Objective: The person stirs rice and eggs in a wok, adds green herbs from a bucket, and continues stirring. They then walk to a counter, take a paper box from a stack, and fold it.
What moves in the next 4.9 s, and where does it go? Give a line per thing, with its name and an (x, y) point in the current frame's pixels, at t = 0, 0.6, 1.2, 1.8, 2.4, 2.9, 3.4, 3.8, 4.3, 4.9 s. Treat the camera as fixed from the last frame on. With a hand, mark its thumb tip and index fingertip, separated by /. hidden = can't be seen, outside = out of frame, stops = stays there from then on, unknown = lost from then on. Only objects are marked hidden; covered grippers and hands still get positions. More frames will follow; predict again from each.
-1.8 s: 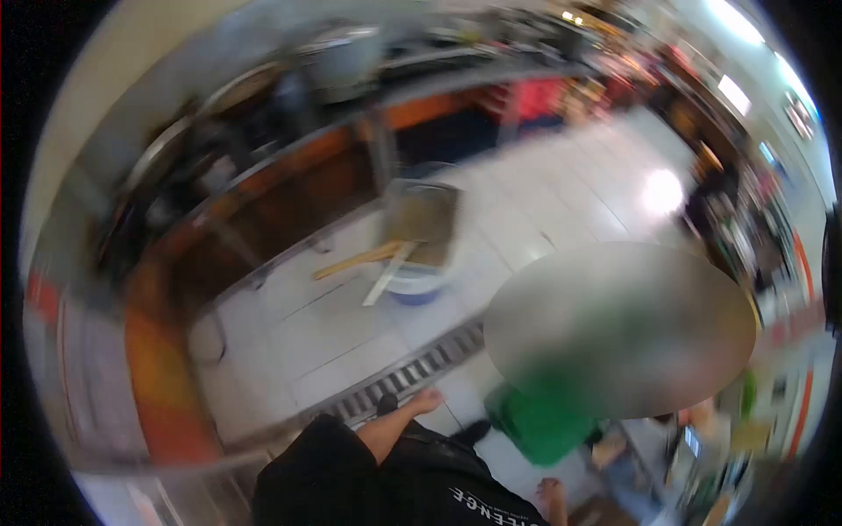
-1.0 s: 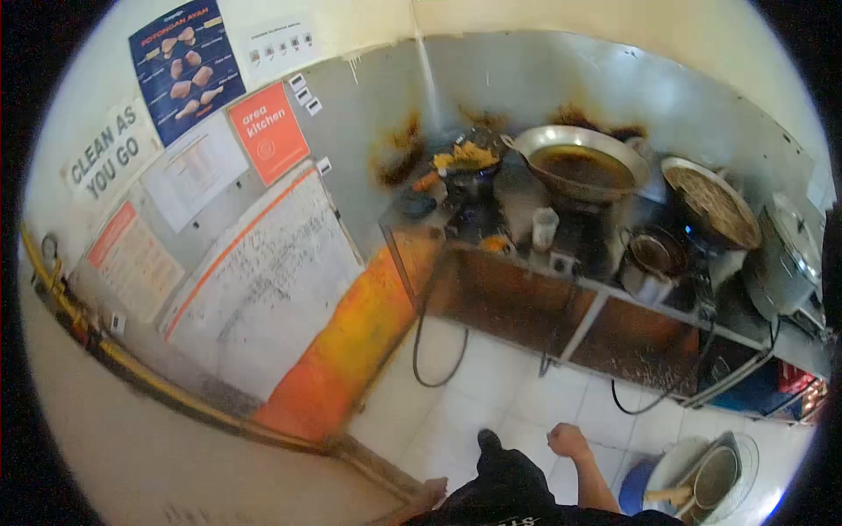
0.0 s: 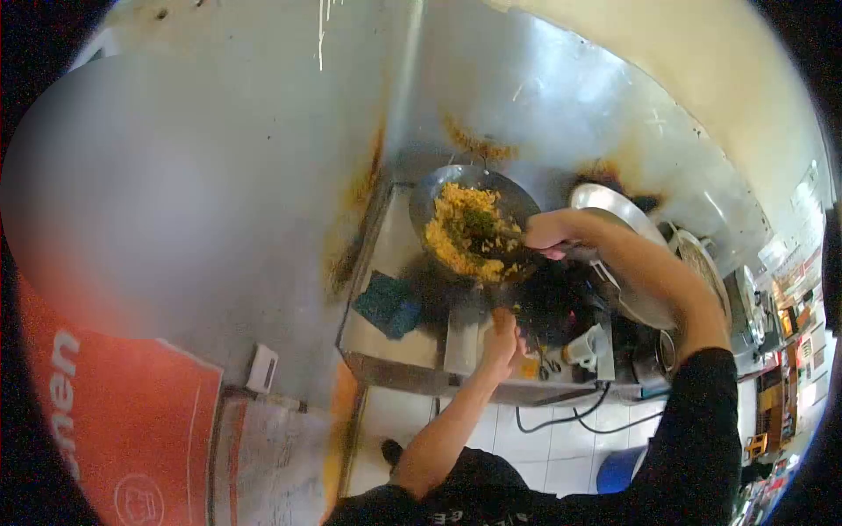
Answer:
long metal spatula: (539, 247) (542, 235) (533, 253) (549, 237) (495, 247) (521, 223) (525, 215) (526, 231) (506, 257) (507, 217)
left hand: (513, 315)/(514, 329) (536, 309)/(533, 320) (510, 319)/(506, 325) (521, 320)/(518, 328) (506, 312)/(504, 319) (478, 314)/(473, 329) (516, 311)/(517, 317) (501, 310)/(498, 316) (501, 294)/(501, 309) (530, 307)/(529, 314)
right hand: (546, 255)/(554, 254) (552, 243)/(560, 246) (535, 260)/(540, 253) (530, 237)/(541, 239) (500, 251)/(489, 237) (515, 244)/(517, 246) (510, 219)/(521, 219) (522, 233)/(523, 236) (494, 239)/(495, 235) (491, 216)/(508, 221)

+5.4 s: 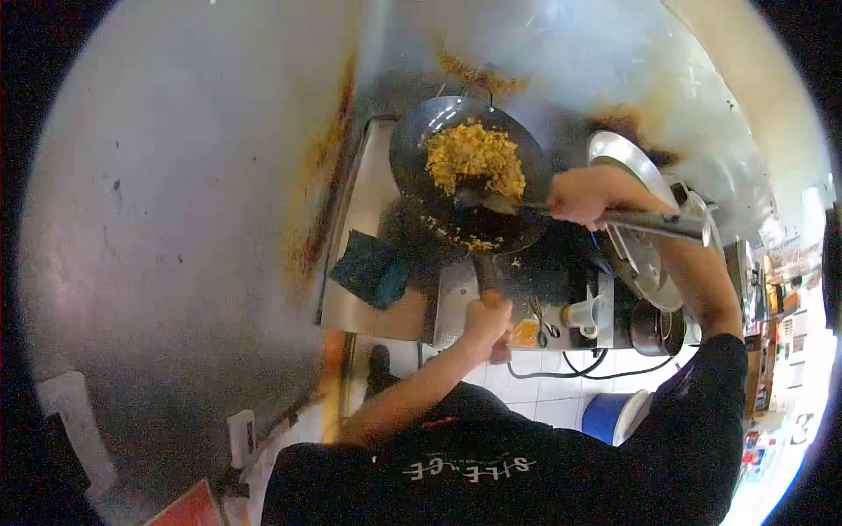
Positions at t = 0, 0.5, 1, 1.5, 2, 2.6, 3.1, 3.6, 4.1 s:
black wok with fried rice: (470, 175) (475, 174) (480, 184) (476, 180) (484, 176) (483, 180) (484, 194) (499, 185) (494, 180)
long metal spatula: (579, 213) (529, 232) (534, 212) (589, 220) (588, 197) (546, 219) (592, 232) (557, 207) (588, 189)
left hand: (514, 303)/(512, 312) (529, 292)/(530, 300) (530, 303)/(527, 306) (494, 306)/(488, 312) (525, 298)/(523, 308) (530, 300)/(529, 306) (509, 310)/(504, 322) (557, 306)/(558, 311) (531, 308)/(528, 313)
right hand: (562, 224)/(557, 220) (516, 246)/(496, 212) (513, 214)/(524, 224) (566, 229)/(583, 229) (559, 209)/(565, 210) (535, 223)/(531, 223) (563, 244)/(571, 246) (539, 208)/(549, 215) (568, 206)/(564, 203)

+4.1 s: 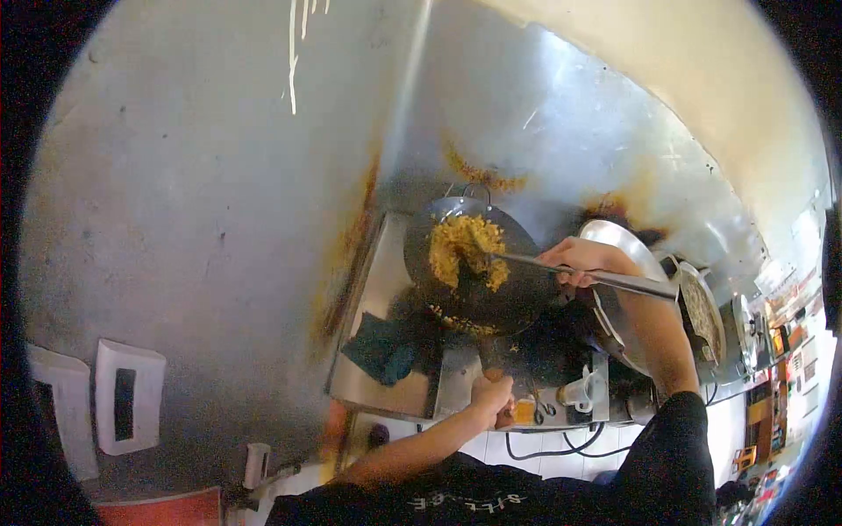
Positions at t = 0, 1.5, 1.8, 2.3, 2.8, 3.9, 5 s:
black wok with fried rice: (476, 266) (475, 271) (471, 262) (467, 264) (477, 263) (512, 276) (471, 257)
long metal spatula: (563, 268) (550, 289) (529, 317) (569, 284) (533, 299) (575, 290) (571, 301)
left hand: (513, 381)/(511, 386) (511, 384)/(509, 389) (510, 378)/(509, 386) (474, 380)/(467, 385) (512, 380)/(509, 385) (445, 436)/(439, 441) (497, 377)/(491, 389)
right hand: (545, 285)/(541, 284) (529, 304)/(520, 297) (501, 321)/(495, 316) (541, 298)/(555, 297) (524, 306)/(542, 307) (564, 297)/(576, 300) (546, 308)/(563, 306)

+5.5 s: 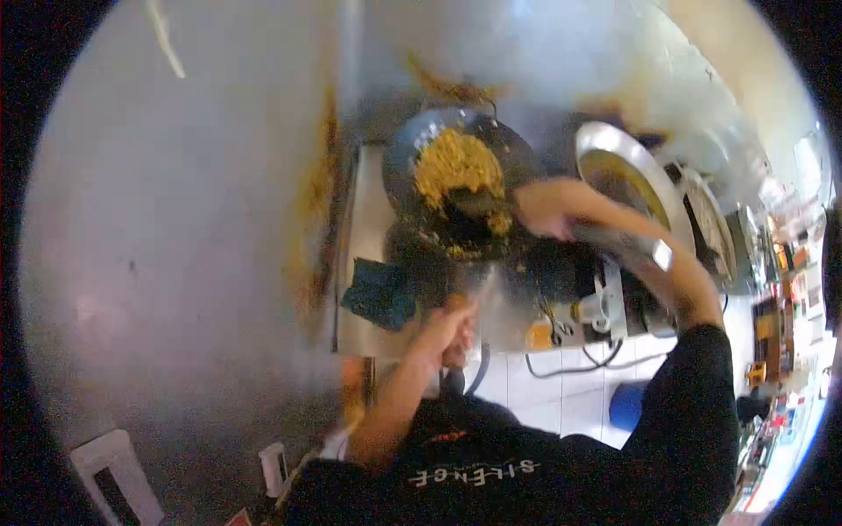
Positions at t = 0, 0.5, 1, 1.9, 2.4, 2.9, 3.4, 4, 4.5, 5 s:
black wok with fried rice: (463, 184) (476, 190) (481, 189) (448, 198) (455, 192) (481, 137) (469, 131) (466, 128) (466, 128) hidden
long metal spatula: (553, 220) (538, 271) (605, 310) (671, 379) (676, 375) (713, 342) (640, 338) (591, 251) hidden hidden
left hand: (477, 306)/(470, 320) (508, 307)/(502, 319) (518, 281)/(506, 300) (500, 304)/(513, 333) (519, 328)/(518, 358) (557, 319)/(554, 354) (538, 236)/(527, 246) (464, 319)/(476, 315) (552, 405)/(551, 406) (629, 429)/(628, 429)
right hand: (546, 248)/(549, 243) (543, 293)/(550, 274) (600, 354)/(610, 335) (643, 413)/(650, 399) (652, 407)/(652, 396) (692, 392)/(696, 375) (633, 395)/(630, 381) (612, 276)/(584, 279) outside (589, 519)/(587, 518)

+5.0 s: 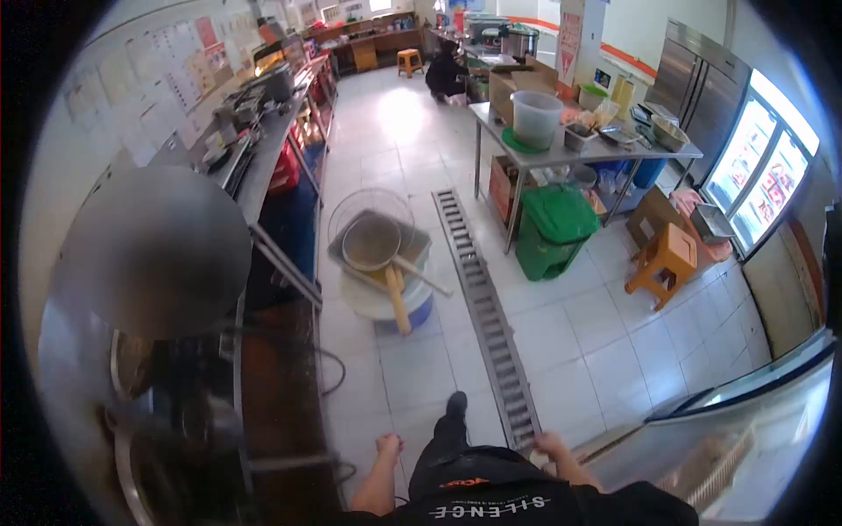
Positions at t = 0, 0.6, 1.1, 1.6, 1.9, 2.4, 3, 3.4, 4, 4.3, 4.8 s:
left hand: (397, 439)/(398, 437) (486, 245)/(486, 249) (436, 178)/(433, 184) (420, 21)/(421, 18) (410, 18)/(412, 18) (378, 21)/(379, 21) (338, 92)/(336, 97) (324, 85)/(322, 89) (302, 37)/(300, 37) (290, 29)/(289, 28) (283, 33)/(280, 32)
right hand: (535, 445)/(535, 443) (560, 323)/(563, 331) (481, 126)/(483, 130) (451, 110)/(456, 114) (416, 74)/(416, 76) (409, 83)/(411, 84) (336, 46)/(338, 48) (292, 28)/(292, 27) (290, 29)/(289, 29) stops

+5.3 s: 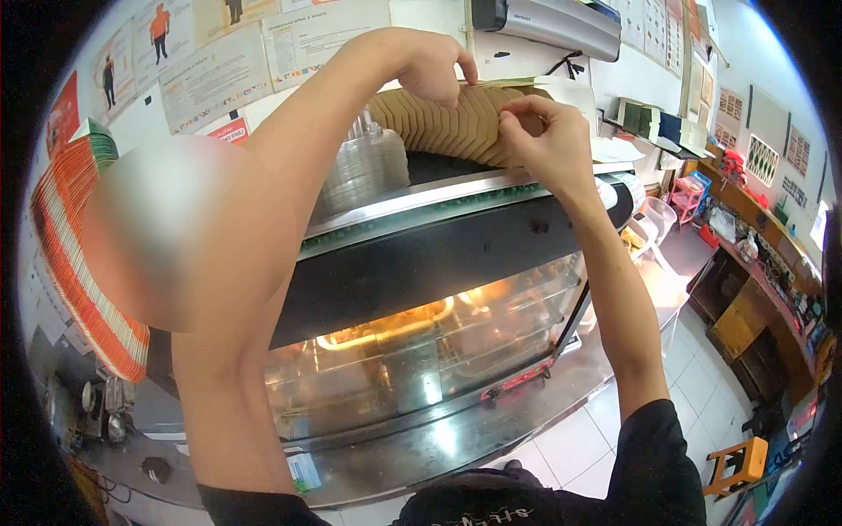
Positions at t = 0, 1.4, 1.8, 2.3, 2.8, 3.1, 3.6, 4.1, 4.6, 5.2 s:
small stack of brown paper boxes: (516, 124) (508, 102) (523, 90) (627, 306) outside outside hidden hidden hidden hidden
left hand: (449, 103)/(465, 80) (461, 106)/(465, 71) (491, 89)/(481, 57) (446, 175)/(442, 93) outside outside unknown
right hand: (509, 119)/(510, 111) (470, 106)/(516, 72) (505, 86)/(554, 48) (646, 363)/(698, 314) outside outside unknown

